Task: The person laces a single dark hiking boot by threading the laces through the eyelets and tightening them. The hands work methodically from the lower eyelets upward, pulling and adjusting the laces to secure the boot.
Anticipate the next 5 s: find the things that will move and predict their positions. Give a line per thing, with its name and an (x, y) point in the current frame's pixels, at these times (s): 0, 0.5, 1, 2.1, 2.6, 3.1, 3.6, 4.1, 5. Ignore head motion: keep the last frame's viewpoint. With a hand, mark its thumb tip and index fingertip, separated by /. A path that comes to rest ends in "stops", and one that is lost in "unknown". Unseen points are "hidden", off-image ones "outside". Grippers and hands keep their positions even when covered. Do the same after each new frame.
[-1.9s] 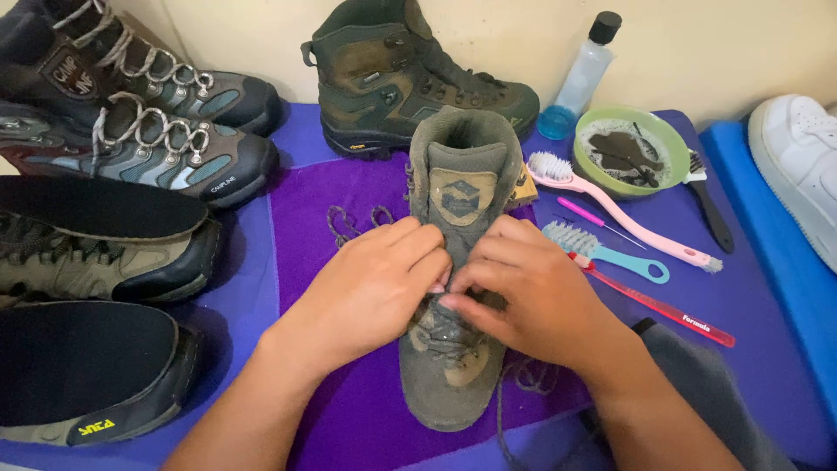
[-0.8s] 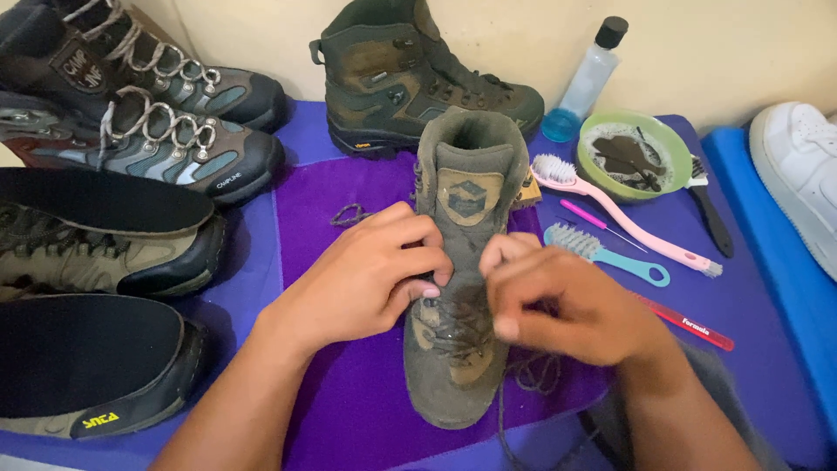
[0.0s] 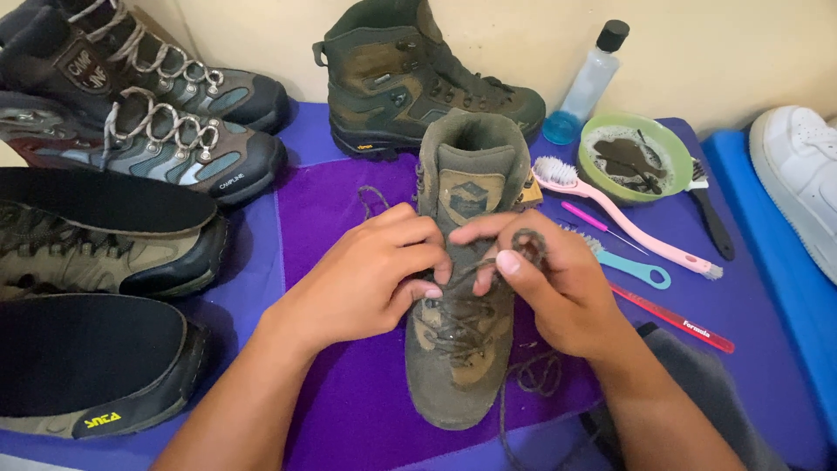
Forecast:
dark olive bootlace: (468, 304) (464, 322) (468, 313) (468, 310) (459, 321) (468, 311) (460, 310) (464, 311) (468, 307)
left hand: (444, 282)/(438, 285) (448, 282)/(444, 286) (445, 279)/(439, 282) (442, 277)/(432, 276) (434, 268)/(427, 273) (420, 278)/(430, 274) (350, 228)/(362, 207) (366, 267)/(382, 236) (366, 225)/(370, 239)
right hand: (504, 253)/(488, 268) (458, 302)/(463, 272) (516, 274)/(500, 299) (497, 257)/(501, 292) (462, 307)/(475, 313) (502, 257)/(501, 289) (459, 294)/(473, 293) (483, 286)/(494, 311) (484, 257)/(491, 277)

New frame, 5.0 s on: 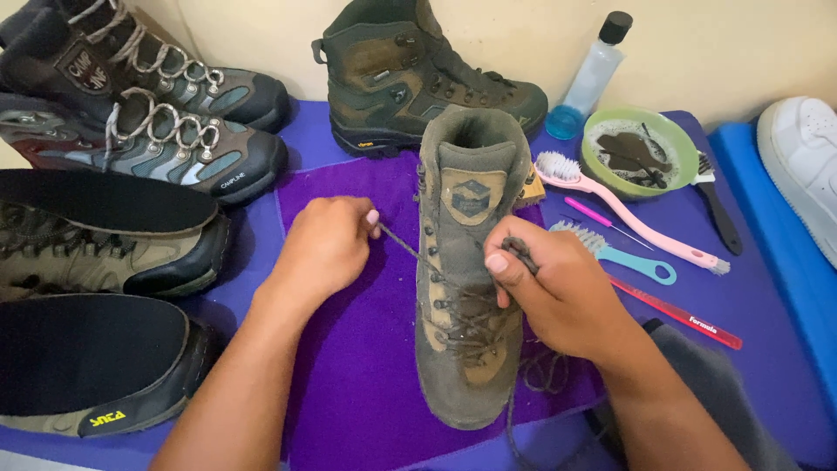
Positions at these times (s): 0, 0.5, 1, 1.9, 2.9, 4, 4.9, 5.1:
dark olive bootlace: (469, 304) (474, 309) (461, 317) stops
left hand: (367, 222)/(371, 237) (419, 239)/(397, 244) (438, 268)/(421, 263) (435, 265)/(420, 262) (434, 264)/(421, 264) (433, 260)/(419, 261) (432, 263)/(428, 270) (427, 253)/(425, 267)
right hand: (485, 254)/(493, 273) (445, 313)/(468, 284) (457, 329)/(486, 331) (443, 303)/(445, 273) (485, 280)/(481, 293) (472, 298)/(478, 315) (453, 276)/(455, 287) (454, 277)/(456, 281)

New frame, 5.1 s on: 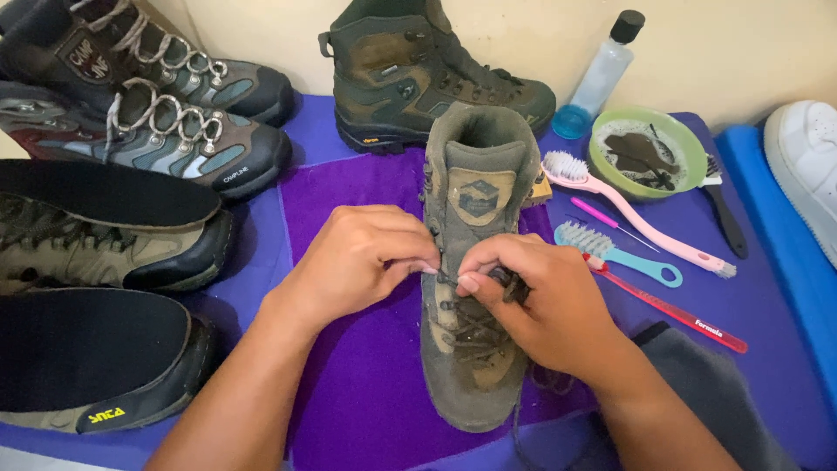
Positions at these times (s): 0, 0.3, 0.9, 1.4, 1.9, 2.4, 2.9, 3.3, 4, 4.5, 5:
dark olive bootlace: (476, 319) (477, 319) (481, 322) (513, 295) (514, 299) (511, 302) (509, 305) (501, 310) (502, 324) (501, 312) (487, 311)
left hand: (435, 253)/(433, 266) (397, 242)/(423, 259) (415, 246)/(428, 257) (488, 306)/(470, 287) (494, 309)/(476, 306) (485, 314)/(467, 311) (498, 309)/(470, 304) (484, 296)/(474, 306) (510, 277)/(483, 284) (483, 297)/(442, 317) (518, 357)/(502, 296)
right hand: (464, 277)/(464, 282) (458, 284)/(463, 289) (468, 278)/(475, 294) (556, 198)/(555, 211) (508, 312)/(503, 264) (530, 260)/(519, 257) (520, 276)/(525, 274) (502, 301)/(501, 297) (493, 301)/(504, 288) (501, 288)/(503, 290) (507, 315)/(501, 312)

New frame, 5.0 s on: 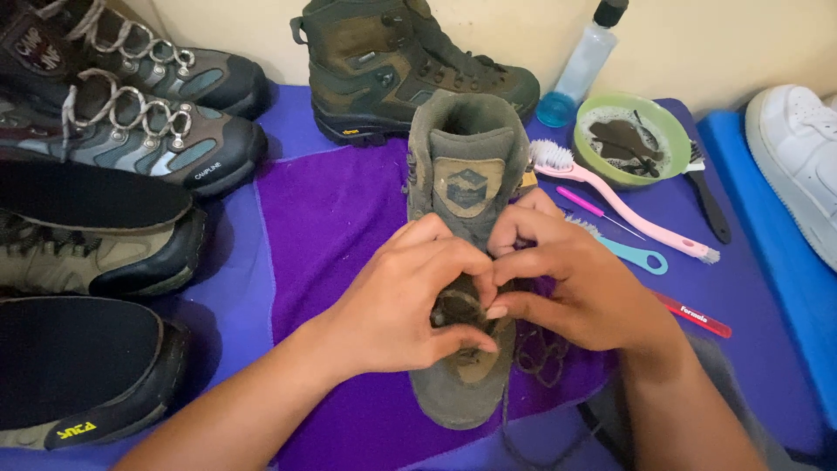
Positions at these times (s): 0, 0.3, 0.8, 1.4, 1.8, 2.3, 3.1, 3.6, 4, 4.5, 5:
dark olive bootlace: (471, 306) (473, 309) (472, 305) (494, 289) (485, 295) (492, 287) (485, 290) (475, 290) (481, 289) (485, 298) (483, 297)
left hand: (503, 352)/(486, 289) (444, 295)/(458, 260) (497, 344)/(490, 264) (452, 289)/(476, 281) (472, 278)/(468, 284) (482, 281)/(471, 284) (474, 299)/(469, 287) (464, 270)/(424, 243) (489, 299)/(489, 273) (444, 303)/(472, 304) (485, 304)/(462, 296)
right hand: (491, 309)/(485, 307) (482, 302)/(491, 273) (485, 290)/(480, 289) (571, 252)/(547, 233) (502, 261)/(505, 263) (508, 243)/(504, 248) (498, 283)/(496, 276) (495, 284)/(495, 273) (522, 261)/(502, 260) (543, 247)/(511, 237) (507, 290)/(512, 276)

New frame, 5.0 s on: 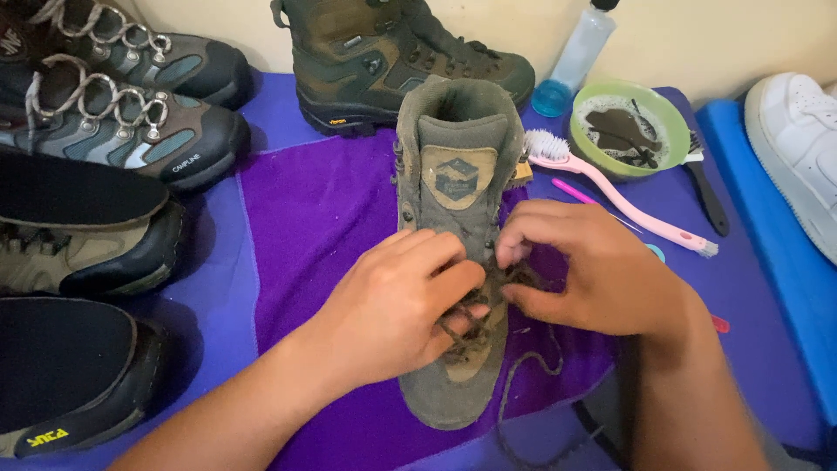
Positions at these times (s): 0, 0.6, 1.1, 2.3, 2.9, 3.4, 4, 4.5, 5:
left hand: (481, 303)/(457, 295) (457, 289)/(444, 306) (495, 307)/(474, 282) (445, 275)/(432, 263) (460, 286)/(443, 295) (449, 262)/(436, 300) (447, 285)/(442, 285) (447, 322)/(421, 326) (462, 268)/(443, 277)
right hand: (505, 288)/(510, 274) (516, 270)/(503, 267) (545, 260)/(517, 249) (517, 256)/(505, 244) (530, 226)/(528, 190) (510, 248)/(509, 234) (497, 283)/(504, 278) (495, 281)/(497, 274) (495, 274)/(495, 271)

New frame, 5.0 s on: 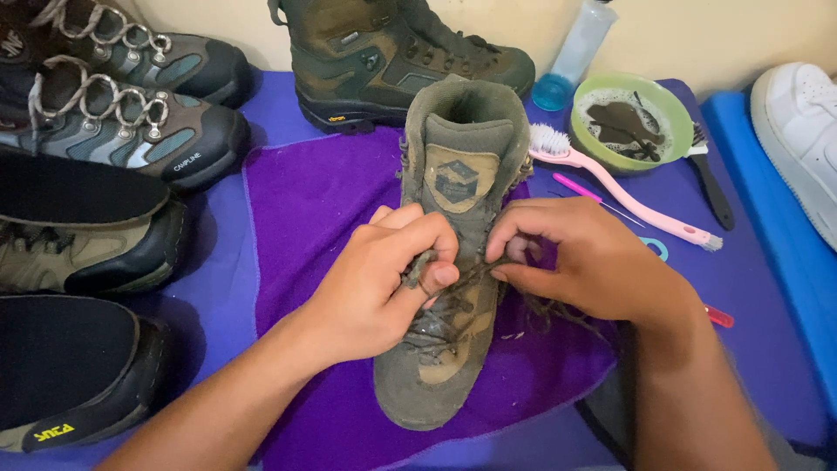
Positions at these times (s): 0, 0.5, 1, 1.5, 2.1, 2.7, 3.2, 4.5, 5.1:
left hand: (458, 263)/(441, 273) (458, 291)/(433, 287) (466, 299)/(453, 296) (450, 268)/(441, 282) (470, 310)/(451, 284) (409, 306)/(426, 306) (456, 260)/(441, 276) (453, 284)/(433, 280) (469, 290)/(438, 288)
right hand: (493, 269)/(493, 266) (495, 269)/(491, 267) (483, 269)/(486, 262) (484, 277)/(486, 260) (481, 275)/(486, 265) (483, 278)/(486, 262) (480, 281)/(484, 265) (482, 269)/(486, 269) (482, 261)/(488, 266)

